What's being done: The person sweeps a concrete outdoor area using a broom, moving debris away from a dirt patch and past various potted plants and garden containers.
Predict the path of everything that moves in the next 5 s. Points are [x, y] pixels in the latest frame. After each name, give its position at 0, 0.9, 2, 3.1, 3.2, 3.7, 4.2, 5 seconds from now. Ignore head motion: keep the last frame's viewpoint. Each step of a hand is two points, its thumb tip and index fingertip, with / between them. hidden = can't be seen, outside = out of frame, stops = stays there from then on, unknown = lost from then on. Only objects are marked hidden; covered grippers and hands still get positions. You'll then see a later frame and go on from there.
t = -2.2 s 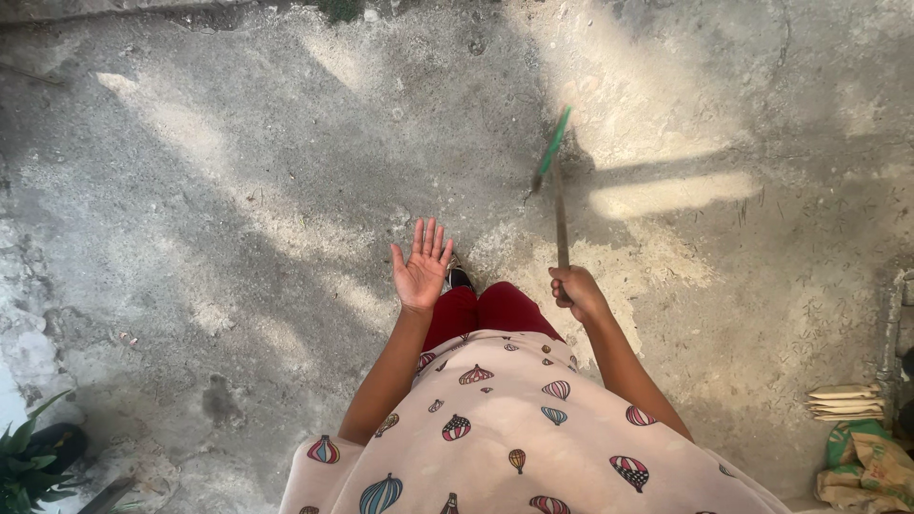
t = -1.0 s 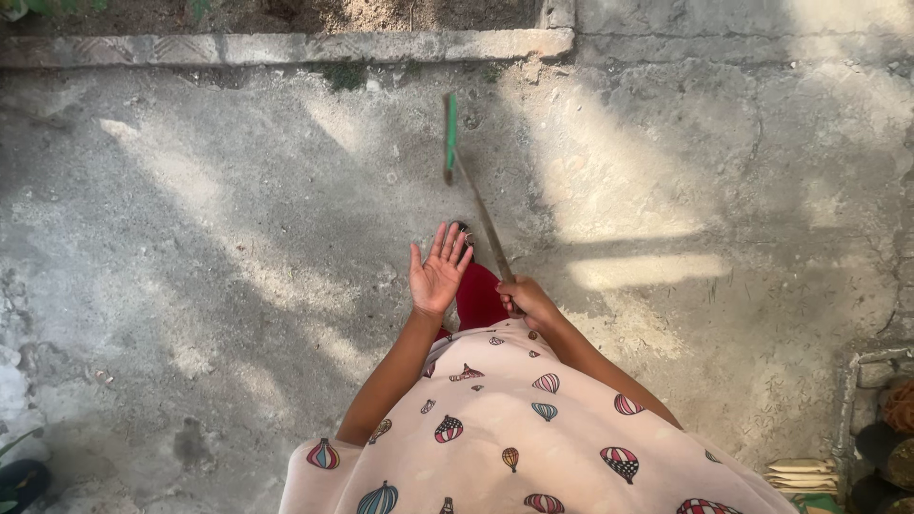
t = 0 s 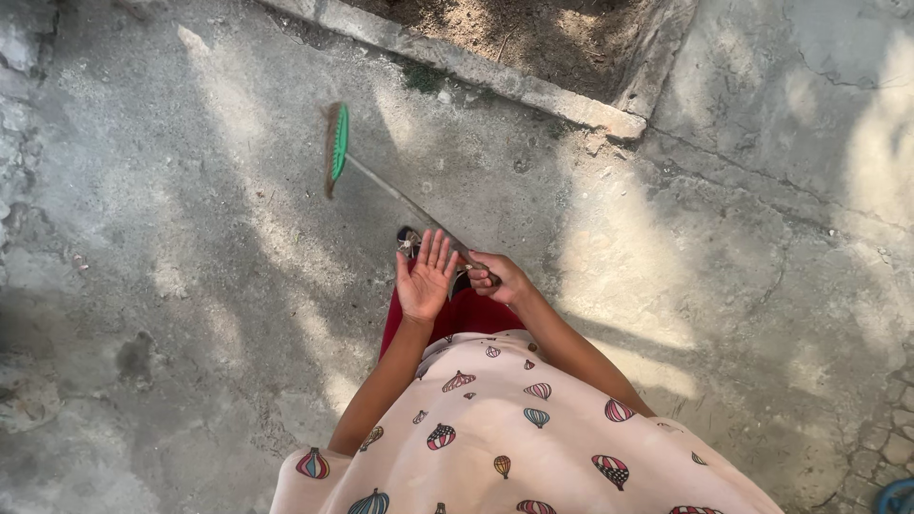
broom with green head and wooden handle: [393, 190] [396, 123] [317, 60] outside outside outside outside outside
left hand: [397, 250]/[430, 230] [324, 173]/[354, 147] [166, 170]/[176, 132] [89, 131]/[88, 90] [81, 123]/[78, 83] [54, 87]/[55, 50] [51, 47]/[52, 13] outside
right hand: [473, 252]/[468, 261] [410, 174]/[423, 167] [308, 86]/[314, 85] [175, 40]/[179, 35] [164, 31]/[168, 25] outside outside outside

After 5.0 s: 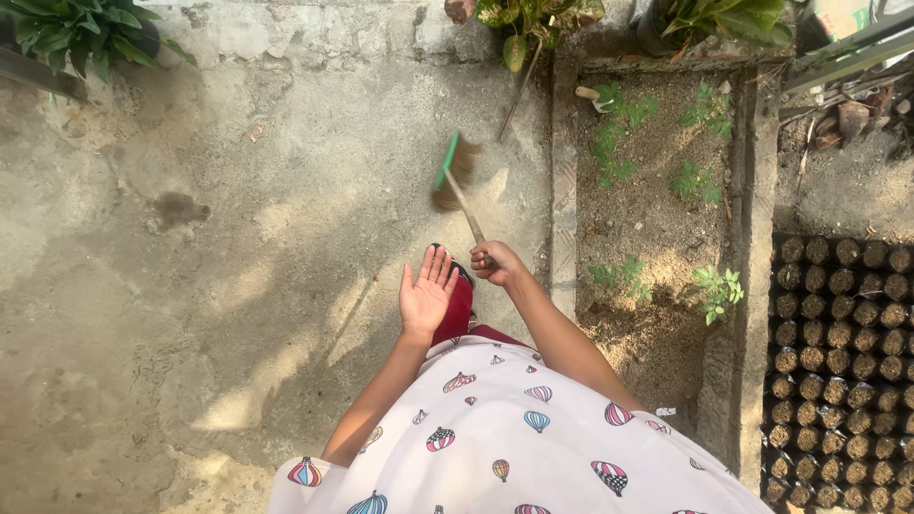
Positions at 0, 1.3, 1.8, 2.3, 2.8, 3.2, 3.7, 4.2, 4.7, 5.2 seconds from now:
broom with green head and wooden handle: [461, 200] [411, 145] [505, 73] [432, 36] [479, 64] [389, 57] [378, 257] [474, 404] [424, 226] [433, 362]
left hand: [406, 264]/[433, 248] [392, 191]/[418, 173] [418, 140]/[441, 119] [417, 105]/[437, 82] [419, 122]/[433, 95] [415, 195]/[418, 163] [443, 331]/[425, 302] [498, 411]/[472, 392] [491, 370]/[471, 344] [485, 407]/[461, 386]
right hand: [470, 250]/[483, 251] [460, 213]/[465, 212] [503, 149]/[507, 152] [502, 113]/[504, 112] [503, 106]/[515, 99] [466, 107]/[472, 110] [483, 250]/[486, 248] [508, 342]/[509, 335] [491, 259]/[498, 261] [525, 312]/[526, 306]

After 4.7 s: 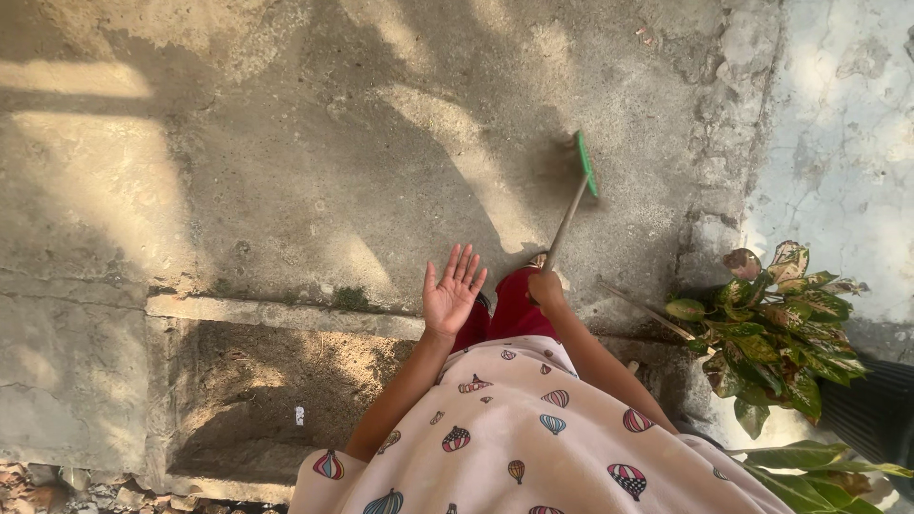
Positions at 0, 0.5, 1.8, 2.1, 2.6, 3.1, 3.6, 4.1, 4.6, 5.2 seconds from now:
broom with green head and wooden handle: [571, 208] [439, 202] [390, 131] [277, 135] [403, 92] [365, 34] [214, 24] [374, 3] outside outside
left hand: [429, 263]/[458, 246] [391, 253]/[416, 230] [317, 184]/[341, 157] [265, 161]/[282, 128] [281, 134]/[303, 106] [261, 101]/[282, 70] [187, 60]/[208, 29] [198, 0]/outside outside outside
right hand: [528, 272]/[525, 279] [484, 303]/[490, 305] [416, 227]/[422, 236] [347, 197]/[354, 196] [405, 143]/[407, 143] [361, 127]/[365, 138] [277, 74]/[283, 78] [350, 62]/[346, 62] [286, 55]/[289, 63] [300, 16]/[302, 17]

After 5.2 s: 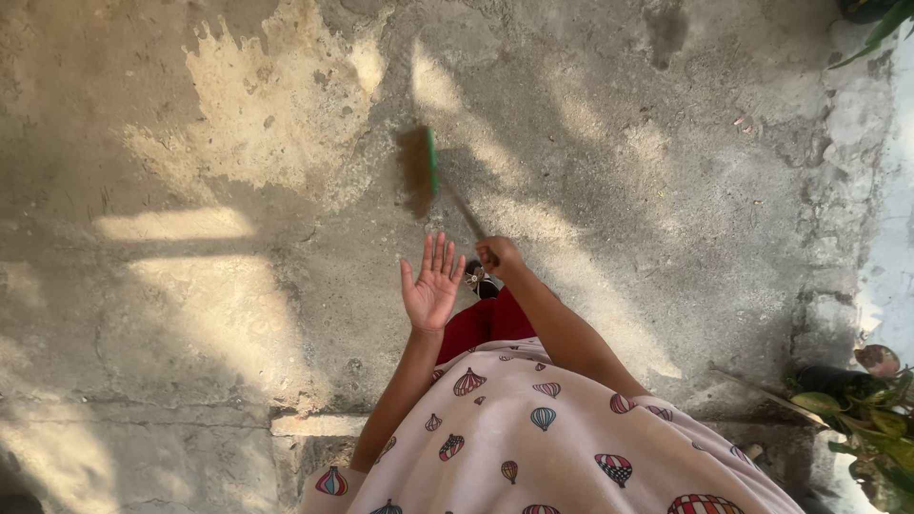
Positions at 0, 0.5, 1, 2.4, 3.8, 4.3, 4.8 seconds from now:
broom with green head and wooden handle: [457, 200] [661, 221] [561, 222] [450, 98] [509, 21] [677, 48] outside
left hand: [401, 258]/[428, 235] [499, 243]/[534, 233] [547, 258]/[581, 245] [428, 120]/[462, 100] outside outside outside
right hand: [476, 245]/[479, 247] [584, 276]/[584, 282] [576, 319]/[585, 324] [483, 201]/[486, 202] [534, 117]/[543, 121] [603, 102]/[603, 105] [624, 62]/[637, 65]

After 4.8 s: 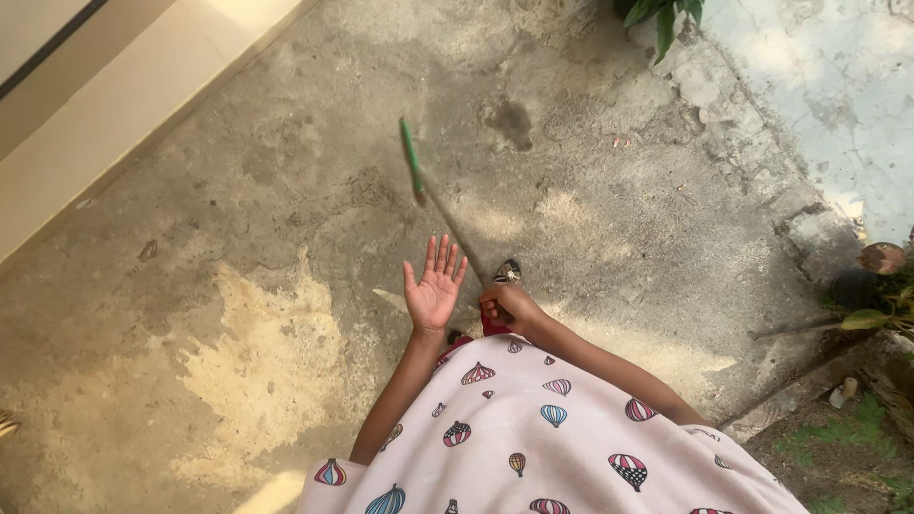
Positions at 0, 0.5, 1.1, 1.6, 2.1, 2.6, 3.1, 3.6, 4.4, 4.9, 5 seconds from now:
broom with green head and wooden handle: [443, 211] [548, 208] [614, 129] [490, 91] [674, 98] outside outside outside [740, 25] [836, 2] [829, 22]
left hand: [403, 260]/[433, 237] [460, 236]/[494, 220] [501, 177]/[537, 173] [503, 75]/[540, 72] [517, 38]/[553, 45] [532, 9]/[568, 15] outside outside outside outside outside
right hand: [484, 298]/[494, 296] [560, 259]/[565, 261] [585, 229]/[580, 239] [524, 157]/[528, 160] [605, 151]/[600, 157] [563, 108]/[563, 112] [595, 49]/[603, 51] [676, 53]/[676, 52] [704, 55]/[701, 55] [740, 59]/[733, 57] [744, 64]/[737, 60]

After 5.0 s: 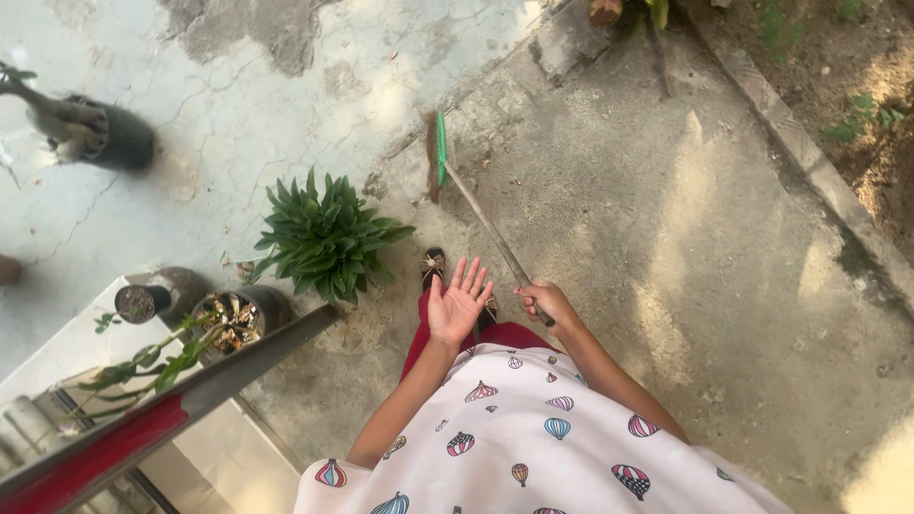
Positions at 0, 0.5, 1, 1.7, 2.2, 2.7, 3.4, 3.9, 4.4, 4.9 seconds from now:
broom with green head and wooden handle: [477, 210] [584, 281] [528, 245] [494, 178] [467, 183] [491, 134] [637, 291] [569, 115] [694, 195] [689, 217]
left hand: [435, 275]/[464, 257] [473, 229]/[507, 228] [443, 205]/[477, 209] [416, 188]/[450, 187] [394, 184]/[427, 180] [421, 182]/[455, 183] [514, 211]/[545, 225] [538, 169]/[570, 169] [607, 169]/[637, 175] [606, 166]/[635, 169]
right hand: [522, 289]/[517, 293] [552, 320]/[550, 323] [508, 258]/[512, 262] [465, 258]/[469, 261] [454, 214]/[459, 219] [473, 234]/[476, 233] [589, 302]/[582, 308] [570, 196]/[582, 203] [647, 263]/[651, 273] [655, 233]/[663, 233]

